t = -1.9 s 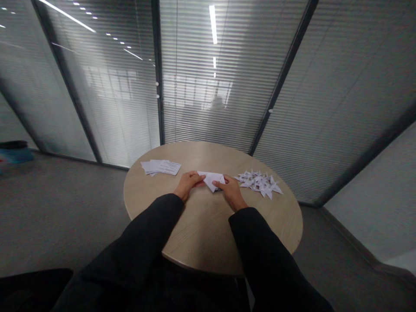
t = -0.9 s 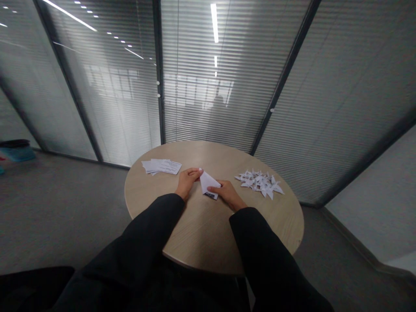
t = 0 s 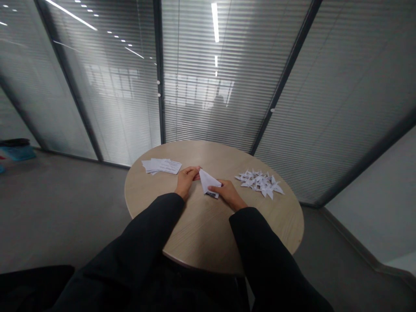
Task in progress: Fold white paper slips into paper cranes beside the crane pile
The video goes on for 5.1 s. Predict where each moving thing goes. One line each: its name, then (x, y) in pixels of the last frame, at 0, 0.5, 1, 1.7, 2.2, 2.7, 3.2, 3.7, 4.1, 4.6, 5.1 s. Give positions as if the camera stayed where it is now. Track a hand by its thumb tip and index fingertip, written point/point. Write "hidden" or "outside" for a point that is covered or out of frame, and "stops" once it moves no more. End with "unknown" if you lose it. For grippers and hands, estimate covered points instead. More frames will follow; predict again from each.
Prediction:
left hand: (202, 167)/(201, 170) (200, 165)/(201, 171) (199, 166)/(198, 170) (198, 166)/(197, 170) (203, 168)/(202, 171) (201, 167)/(200, 173) (206, 172)/(205, 176) (207, 172)/(205, 178) (209, 175)/(207, 181) (211, 178)/(211, 182) (212, 179)/(212, 183)

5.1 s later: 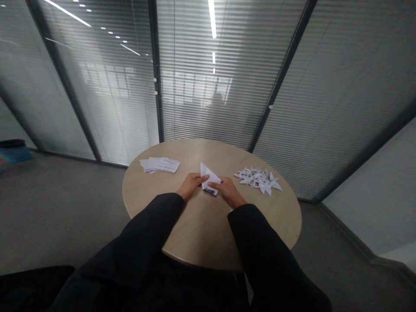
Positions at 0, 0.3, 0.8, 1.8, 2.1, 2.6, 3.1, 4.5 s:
partly folded white paper slip: (209, 179) (209, 181) (209, 181) (212, 175) (212, 176) (208, 180) (213, 189) (208, 197)
left hand: (210, 177)/(211, 181) (210, 177)/(209, 182) (210, 177)/(208, 183) (211, 178)/(210, 182) (210, 178)/(209, 182) (206, 175)/(205, 181) (213, 185)/(210, 190) (214, 183)/(210, 191)
right hand: (208, 184)/(208, 183) (207, 184)/(207, 184) (208, 183)/(208, 185) (212, 178)/(211, 179) (211, 179)/(210, 181) (213, 175)/(211, 181) stops

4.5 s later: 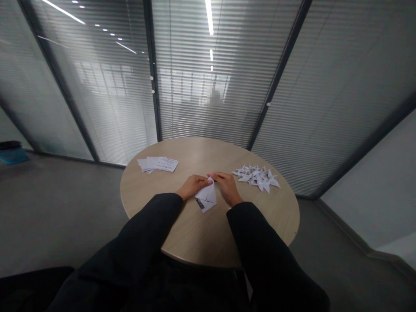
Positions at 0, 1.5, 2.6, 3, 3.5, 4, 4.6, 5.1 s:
partly folded white paper slip: (207, 196) (205, 193) (212, 178) (210, 176) (207, 184) (211, 185) (208, 181) (206, 181)
left hand: (213, 182)/(208, 189) (208, 175)/(208, 176) (206, 186)/(210, 166) (204, 177)/(208, 167) (205, 176)/(208, 176) (208, 177)/(208, 180) (206, 173)/(205, 178) (206, 173)/(206, 176)
right hand: (211, 174)/(208, 176) (205, 182)/(206, 186) (217, 171)/(216, 175) (216, 171)/(214, 175) (209, 176)/(213, 170) (215, 179)/(216, 167) (218, 171)/(215, 169) (213, 173)/(214, 169)

